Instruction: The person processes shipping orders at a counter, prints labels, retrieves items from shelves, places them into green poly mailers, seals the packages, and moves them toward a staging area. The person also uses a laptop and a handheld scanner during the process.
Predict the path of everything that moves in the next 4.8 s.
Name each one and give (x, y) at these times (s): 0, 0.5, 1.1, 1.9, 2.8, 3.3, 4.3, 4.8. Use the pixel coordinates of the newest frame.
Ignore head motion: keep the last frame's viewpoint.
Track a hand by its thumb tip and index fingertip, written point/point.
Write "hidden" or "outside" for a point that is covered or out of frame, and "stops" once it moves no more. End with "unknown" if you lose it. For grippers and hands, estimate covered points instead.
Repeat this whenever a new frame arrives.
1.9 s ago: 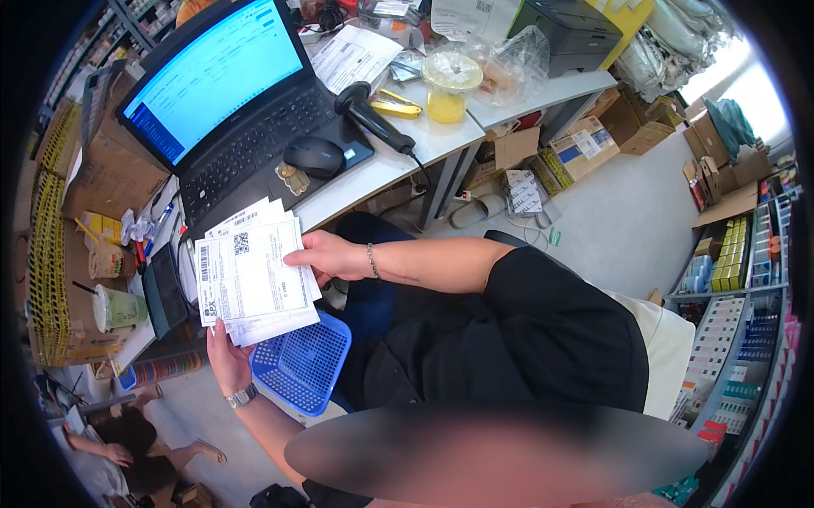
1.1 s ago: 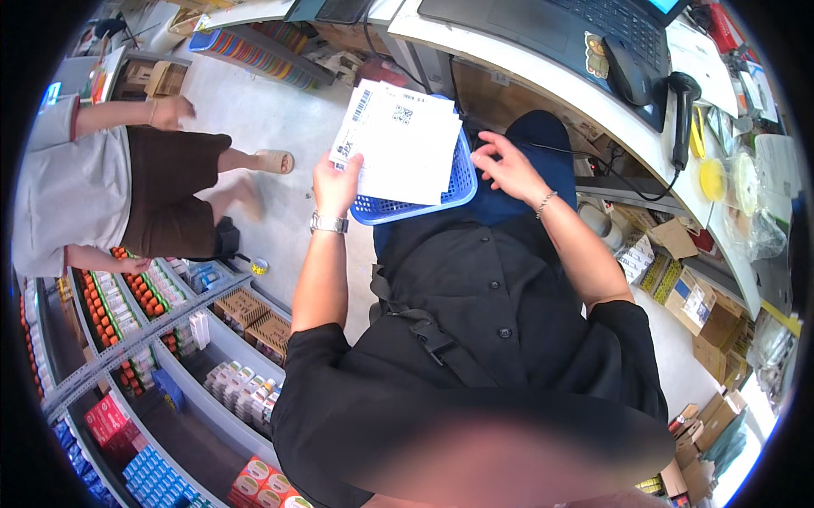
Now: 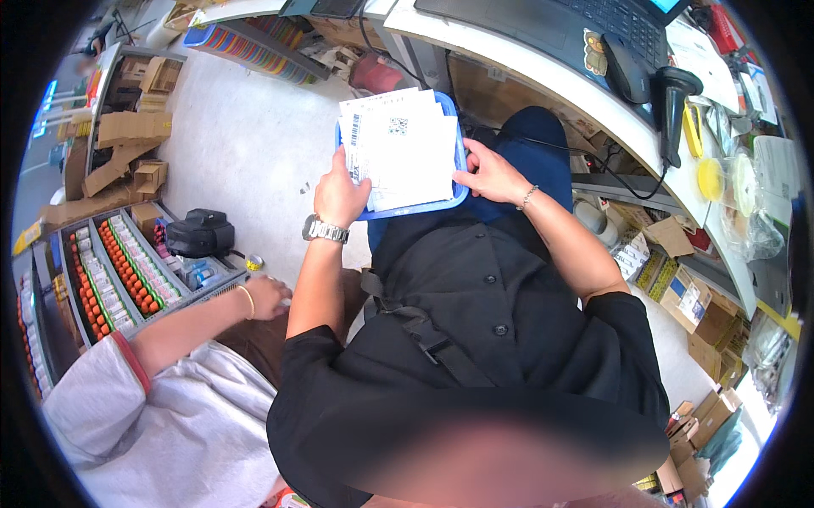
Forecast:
stack of white shipping labels: (398, 150) (391, 153) (422, 152) hidden hidden hidden hidden hidden
blue plastic basket: (404, 159) (394, 157) (448, 155) hidden hidden hidden hidden hidden
left hand: (368, 182)/(339, 152) (418, 190)/(427, 160) (259, 134)/(252, 108) (410, 154)/(406, 144) (424, 147)/(416, 143) (424, 148)/(417, 145) stops
right hand: (457, 176)/(460, 145) (450, 191)/(457, 150) (520, 187)/(505, 135) unknown

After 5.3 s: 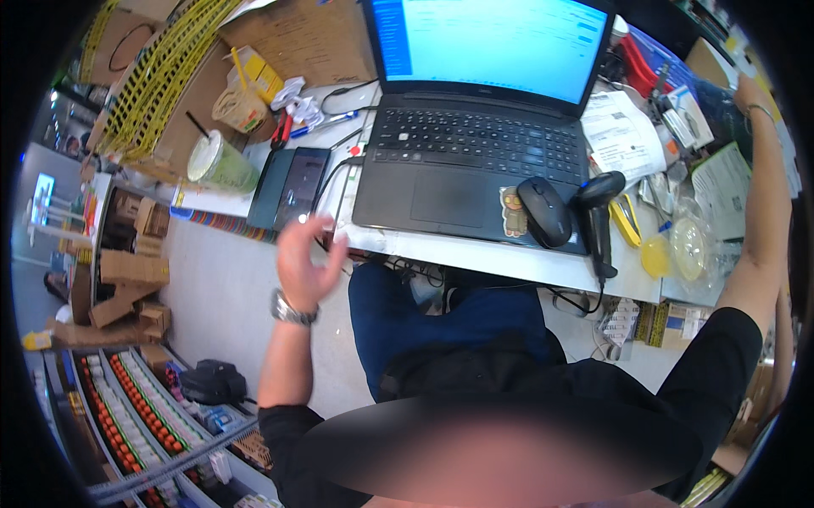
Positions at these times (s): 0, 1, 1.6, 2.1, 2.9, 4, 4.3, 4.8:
crumpled white paper: (296, 102) (317, 99) hidden hidden (344, 87) hidden hidden hidden
white printed shipping label sheet: (623, 133) (623, 133) (623, 133) (623, 133) (642, 137) (430, 325) (401, 325) (393, 346)
left hand: (342, 236)/(331, 222) (329, 91)/(293, 77) (330, 91)/(303, 86) (308, 101)/(301, 87) (334, 113)/(346, 98) (376, 329)/(397, 308) (356, 353)/(371, 332) (372, 373)/(379, 357)

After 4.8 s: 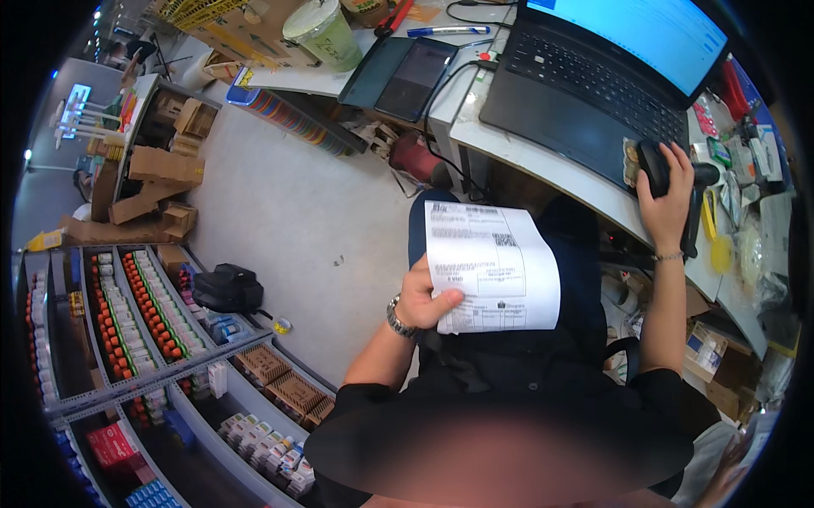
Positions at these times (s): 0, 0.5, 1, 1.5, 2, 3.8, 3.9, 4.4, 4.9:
crumpled white paper: hidden hidden (338, 141) (149, 241) (148, 140) hidden hidden hidden hidden
white printed shipping label sheet: (490, 267) (531, 118) outside (136, 131) (147, 116) (169, 27) (168, 21) outside outside
left hand: (457, 293)/(468, 278) (493, 190)/(505, 162) (359, 166)/(330, 136) (146, 234)/(147, 238) (139, 141)/(148, 139) (164, 42)/(172, 42) (161, 28)/(170, 25) outside outside
right hand: (650, 172)/(664, 147) (636, 130)/(578, 158) outside (132, 110)/(149, 107) (146, 103)/(156, 106) (168, 23)/(173, 23) (167, 20)/(171, 20) outside outside

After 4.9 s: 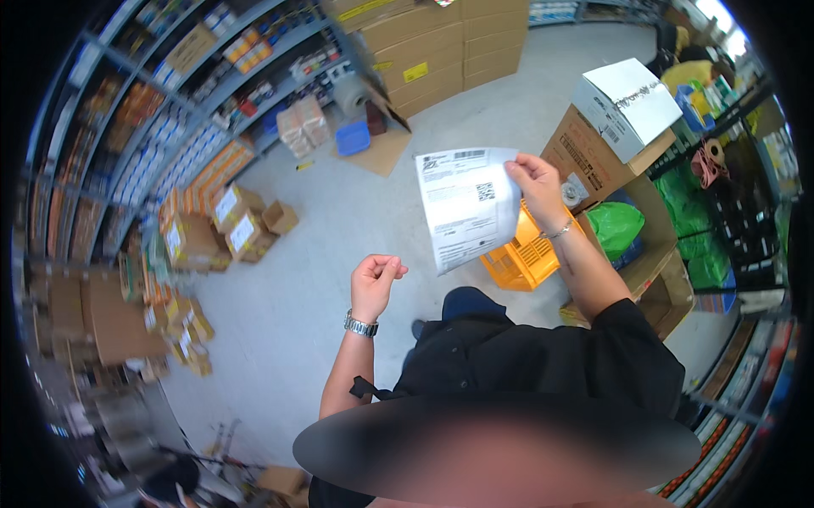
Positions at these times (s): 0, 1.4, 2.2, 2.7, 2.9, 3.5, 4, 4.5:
white printed shipping label sheet: (468, 203) (567, 19) (601, 0) (644, 16) (662, 22) (693, 42) (699, 55) (704, 72)
green and white Green Calcium box: hidden outside outside outside outside (688, 16) (702, 32) (715, 56)
left hand: (398, 261)/(398, 262) outside outside outside outside/(648, 0) (681, 22)/(688, 39) (691, 29)/(697, 47) (701, 44)/(702, 60)
right hand: (509, 165)/(505, 161) (594, 16)/(598, 18) (620, 5)/(623, 7) (657, 23)/(659, 26) (673, 31)/(676, 34) (720, 66)/(723, 71) (759, 134)/(762, 142) (747, 188)/(750, 200)

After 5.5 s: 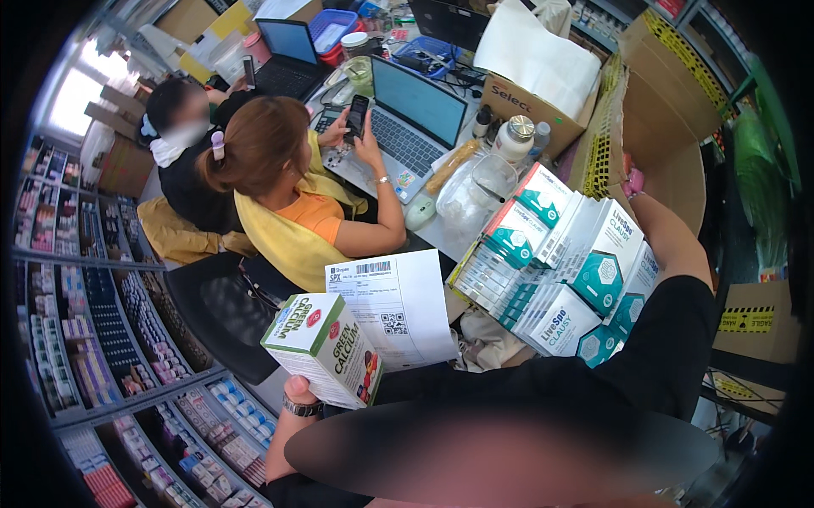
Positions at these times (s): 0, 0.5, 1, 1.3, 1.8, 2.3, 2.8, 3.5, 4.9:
white printed shipping label sheet: (392, 309) (386, 376) outside outside outside outside outside (708, 459) (745, 320)
green and white Green Calcium box: (323, 349) (324, 366) (382, 471) outside outside outside outside (702, 454) (740, 313)
small orange box: hidden (708, 152) outside outside outside outside outside (708, 460) (739, 345)
left hand: (296, 372)/(314, 320) (297, 401)/(319, 342) (344, 484)/(395, 447) outside outside outside outside (708, 449)/(704, 447) (744, 308)/(738, 308)
right hand: (625, 209)/(628, 206) (697, 161)/(698, 115) outside outside outside outside outside (708, 460)/(709, 454) (742, 343)/(741, 342)

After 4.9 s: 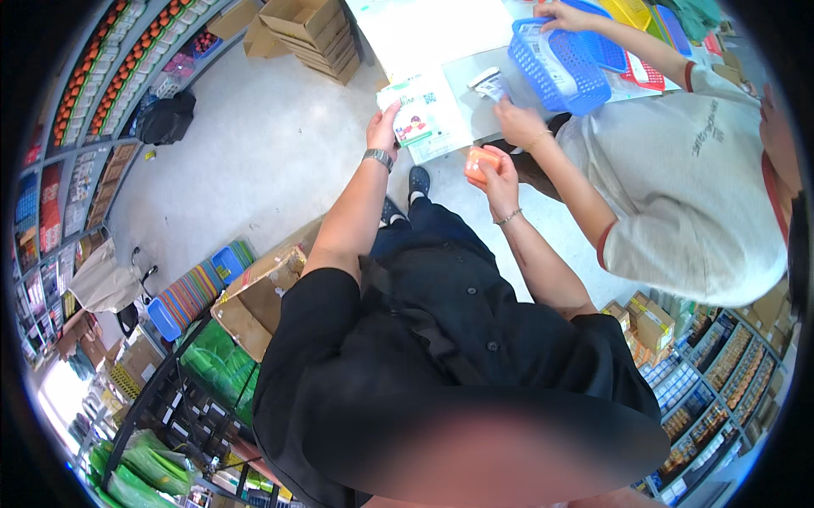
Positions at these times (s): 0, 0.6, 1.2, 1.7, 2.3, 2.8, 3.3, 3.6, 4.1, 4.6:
white printed shipping label sheet: (430, 114) (400, 54) (374, 77) (374, 77) (374, 77) (374, 77) (374, 77) (374, 77) (374, 77) hidden
green and white Green Calcium box: (407, 114) (385, 63) (424, 114) (443, 132) hidden hidden hidden hidden hidden hidden
small orange box: (482, 164) (459, 142) (481, 162) (459, 133) (452, 133) (452, 133) (452, 133) hidden hidden hidden
left hand: (395, 101)/(397, 104) (378, 44)/(381, 52) (414, 131)/(414, 96) (444, 155)/(425, 110) (301, 259)/(263, 263) (265, 454)/(264, 456) (200, 477)/(197, 481) (165, 478)/(163, 486) (150, 473)/(151, 474) (153, 475)/(149, 478)
right hand: (481, 161)/(485, 149) (458, 134)/(464, 125) (486, 153)/(499, 152) (463, 132)/(482, 111) (345, 166)/(327, 133) (291, 322)/(263, 318) (283, 326)/(258, 321) (269, 298)/(247, 292) (254, 268)/(236, 260) (241, 274)/(224, 269)

